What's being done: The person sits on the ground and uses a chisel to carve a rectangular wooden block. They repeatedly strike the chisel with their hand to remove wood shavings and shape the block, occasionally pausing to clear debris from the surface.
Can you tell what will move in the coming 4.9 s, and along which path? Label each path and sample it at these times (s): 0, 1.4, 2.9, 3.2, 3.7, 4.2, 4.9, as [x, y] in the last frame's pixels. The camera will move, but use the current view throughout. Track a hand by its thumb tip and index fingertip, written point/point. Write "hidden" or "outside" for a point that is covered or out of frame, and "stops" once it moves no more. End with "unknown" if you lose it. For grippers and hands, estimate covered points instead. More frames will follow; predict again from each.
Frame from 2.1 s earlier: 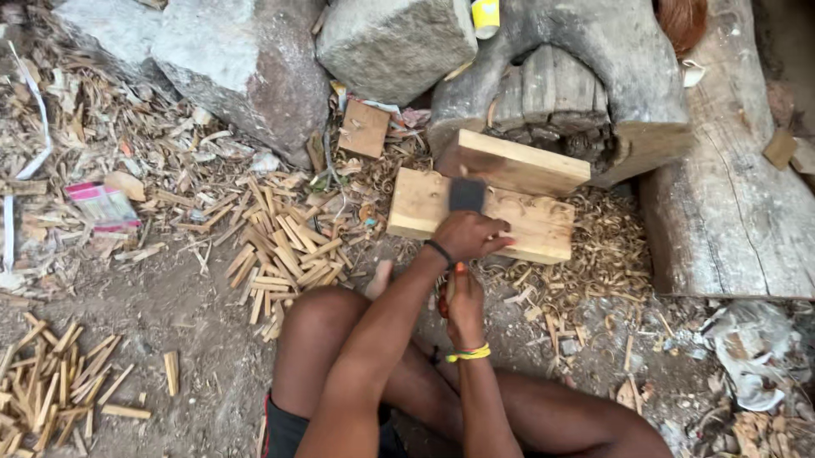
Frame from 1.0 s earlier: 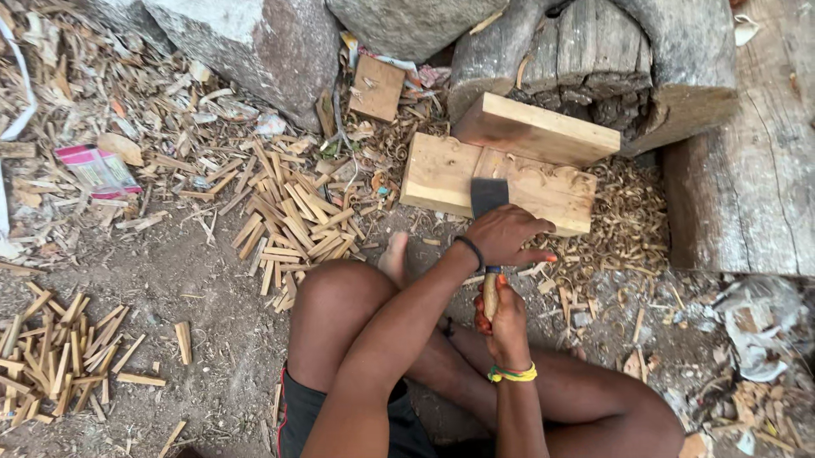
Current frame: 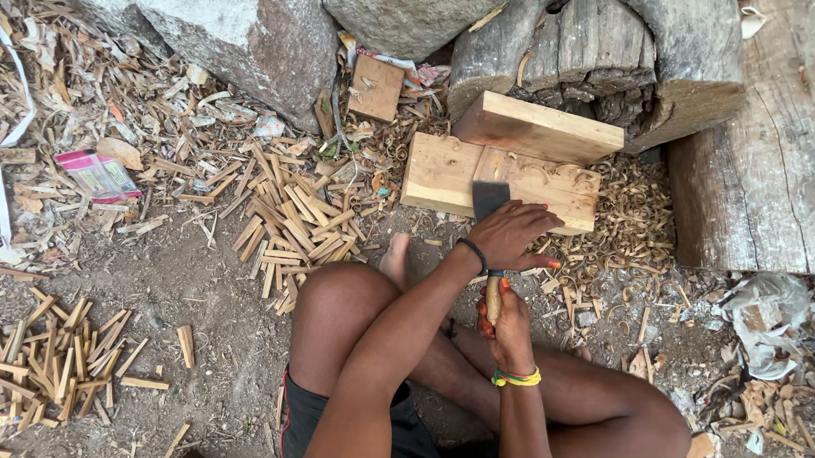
wide-blade chisel with wooden handle: [493, 253] [484, 234] [528, 264] [522, 256] [522, 256] [517, 255] [519, 263]
left hand: [556, 266]/[557, 221] [544, 253]/[557, 192] [488, 211]/[490, 182] [491, 203]/[489, 182] [489, 198]/[488, 180] [492, 199]/[492, 168] [544, 226]/[539, 173]
right hand: [507, 280]/[484, 292] [487, 260]/[467, 276] [530, 290]/[510, 300] [522, 285]/[503, 294] [519, 287]/[502, 296] [513, 283]/[495, 292] [524, 291]/[503, 301]

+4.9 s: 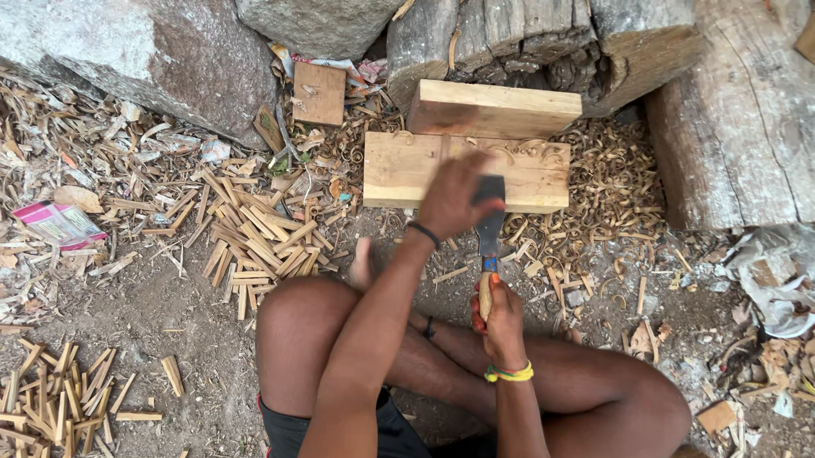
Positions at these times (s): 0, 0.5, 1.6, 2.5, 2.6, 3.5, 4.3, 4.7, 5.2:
wide-blade chisel with wooden handle: [489, 247] [475, 247] [458, 239] [476, 209] [482, 218] [467, 247] [457, 230] [458, 231] [462, 217]
left hand: [505, 206]/[492, 151] [523, 254]/[513, 227] [498, 213]/[511, 196] [527, 186]/[520, 178] [533, 198]/[525, 189] [517, 243]/[518, 184] [510, 222]/[511, 170] [511, 223]/[516, 173] [515, 208]/[518, 160]
right hand: [497, 275]/[478, 288] [491, 277]/[471, 293] [466, 272]/[450, 288] [492, 231]/[471, 252] [495, 243]/[473, 261] [481, 270]/[465, 290] [465, 261]/[450, 281] [464, 250]/[450, 274] [467, 238]/[453, 261]

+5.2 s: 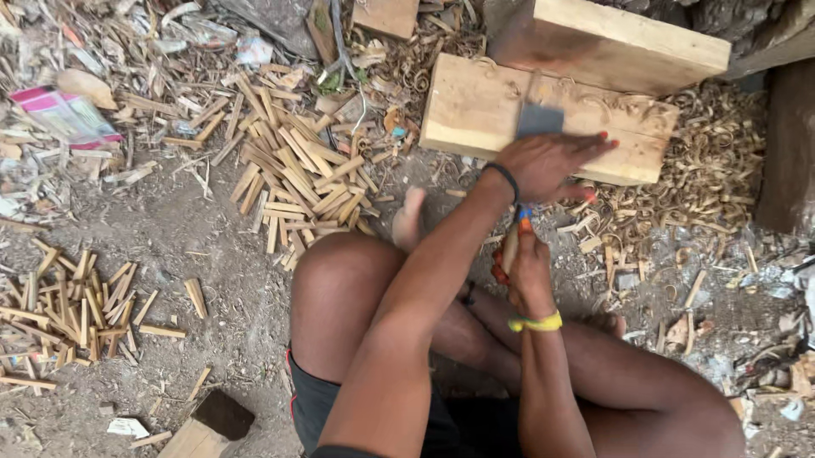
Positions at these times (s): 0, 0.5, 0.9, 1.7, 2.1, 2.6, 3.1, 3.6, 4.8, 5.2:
wide-blade chisel with wooden handle: [527, 196] [531, 181] [598, 210] [526, 221] [521, 211] [527, 182] [549, 186] [563, 238] [562, 228] [554, 237]
small thin wooden strip: [541, 92] [541, 92] [541, 92] [541, 92] [541, 92] [541, 92] [541, 92] [536, 123] [535, 116] [545, 117]
left hand: [593, 199]/[611, 140] [598, 184]/[624, 121] [597, 225]/[625, 166] [586, 229]/[599, 175] [583, 207]/[597, 163] [587, 176]/[599, 135] [598, 191]/[624, 141] [529, 156]/[533, 119] [531, 138]/[546, 85] [609, 231]/[629, 166]
right hand: [529, 221]/[506, 242] [536, 202]/[512, 220] [593, 244]/[558, 253] [533, 248]/[510, 266] [527, 238]/[503, 259] [532, 212]/[508, 234] [560, 214]/[530, 230] [550, 263]/[536, 277] [552, 262]/[536, 269] [561, 269]/[530, 276]

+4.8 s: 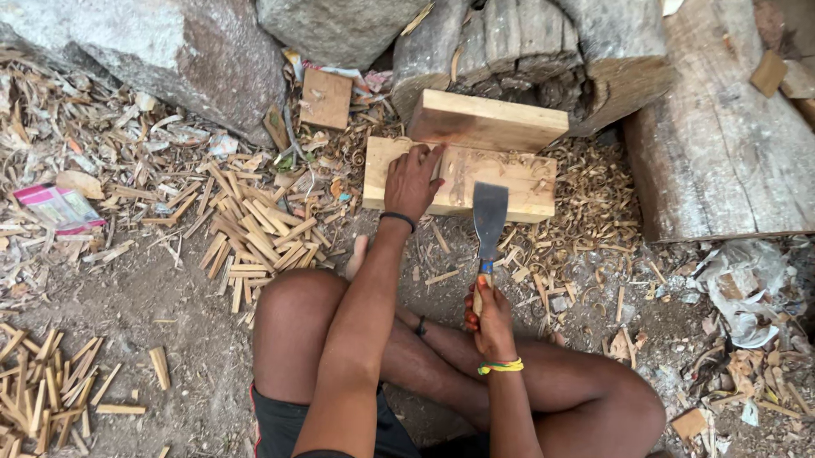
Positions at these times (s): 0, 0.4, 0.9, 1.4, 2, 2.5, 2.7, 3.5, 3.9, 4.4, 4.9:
wide-blade chisel with wooden handle: [486, 251] [479, 257] [464, 256] [459, 256] [463, 256] [460, 248] [462, 237] [473, 230] [476, 252] [469, 254] [467, 254]
left hand: [443, 183]/[442, 142] [511, 239]/[513, 189] [514, 251]/[509, 229] [512, 249]/[512, 208] [515, 248]/[516, 199] [513, 246]/[518, 188] [514, 234]/[520, 181] [527, 220]/[522, 206] [522, 248]/[513, 238] [514, 248]/[503, 242] [512, 246]/[505, 231]
right hand: [484, 280]/[475, 290] [490, 282]/[468, 295] [480, 285]/[459, 299] [471, 282]/[453, 301] [469, 282]/[452, 300] [466, 275]/[449, 292] [466, 259]/[449, 279] [485, 257]/[463, 270] [487, 273]/[470, 292] [482, 275]/[464, 294] [482, 278]/[464, 297]

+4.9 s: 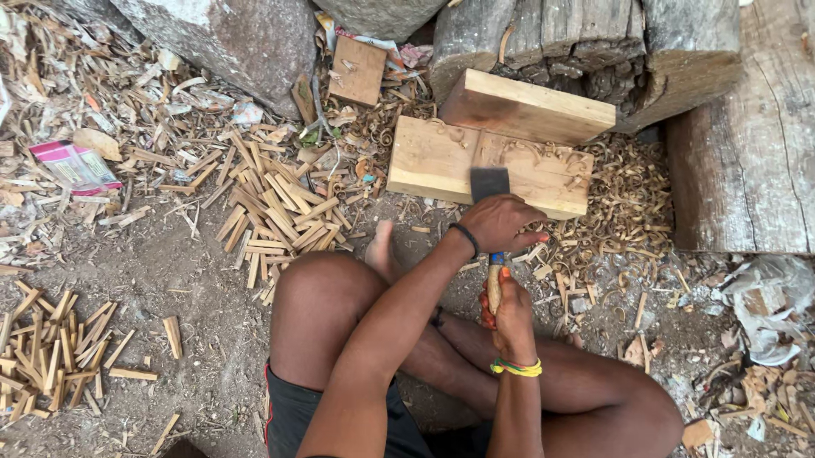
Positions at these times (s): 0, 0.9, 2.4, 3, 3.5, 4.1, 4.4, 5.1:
wide-blade chisel with wooden handle: [494, 243] [491, 205] [529, 235] [503, 234] [493, 232] [490, 211] [486, 209] [521, 234]
left hand: [544, 240]/[536, 223] [543, 207]/[549, 168] [544, 216]/[549, 174] [552, 229]/[541, 216] [537, 210]/[546, 188] [531, 189]/[539, 171] [529, 184]/[538, 160] [487, 174]/[488, 143]
right hand: [507, 269]/[486, 286] [495, 229]/[475, 249] [526, 263]/[511, 277] [516, 260]/[496, 279] [498, 256]/[481, 273] [492, 236]/[476, 254] [490, 232]/[470, 252] [521, 259]/[499, 273]

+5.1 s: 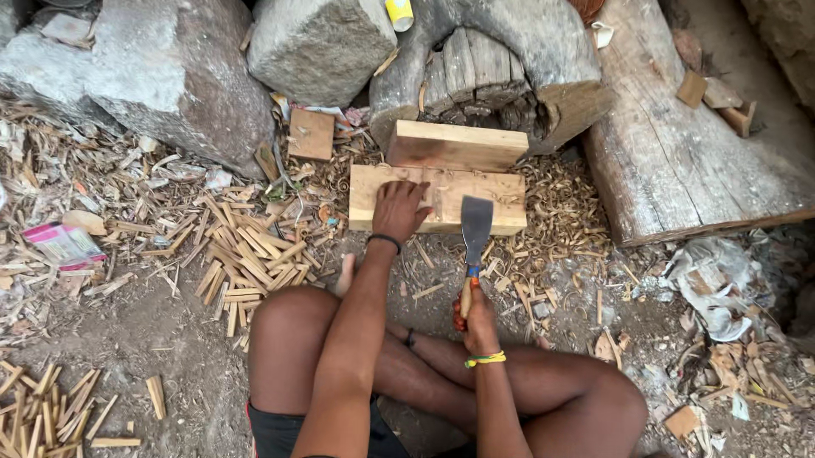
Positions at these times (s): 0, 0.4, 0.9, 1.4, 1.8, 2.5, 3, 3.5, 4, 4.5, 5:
wide-blade chisel with wooden handle: [474, 257] [472, 254] [475, 255] [458, 258] [452, 260] [451, 230] [443, 224] [445, 244] [443, 229] [458, 237] [478, 261]
small thin wooden strip: [427, 186] [428, 186] [425, 184] [433, 169] [433, 169] [433, 169] [433, 169] [433, 169] [433, 169] [433, 177] [433, 185]
left hand: [430, 209]/[425, 183] [430, 210]/[430, 196] [439, 201]/[421, 164] [497, 246]/[492, 234] [488, 238]/[492, 207] [478, 198]/[493, 173] [478, 192]/[490, 165] [486, 234]/[487, 203] [477, 212]/[482, 179] [477, 218]/[481, 185] [437, 211]/[436, 193]
right hand: [479, 280]/[462, 296] [471, 281]/[463, 293] [476, 279]/[468, 295] [473, 282]/[457, 300] [463, 286]/[449, 304] [458, 250]/[446, 267] [447, 238]/[436, 258] [455, 264]/[442, 284] [451, 251]/[439, 271] [470, 247]/[451, 263] [481, 286]/[467, 302]

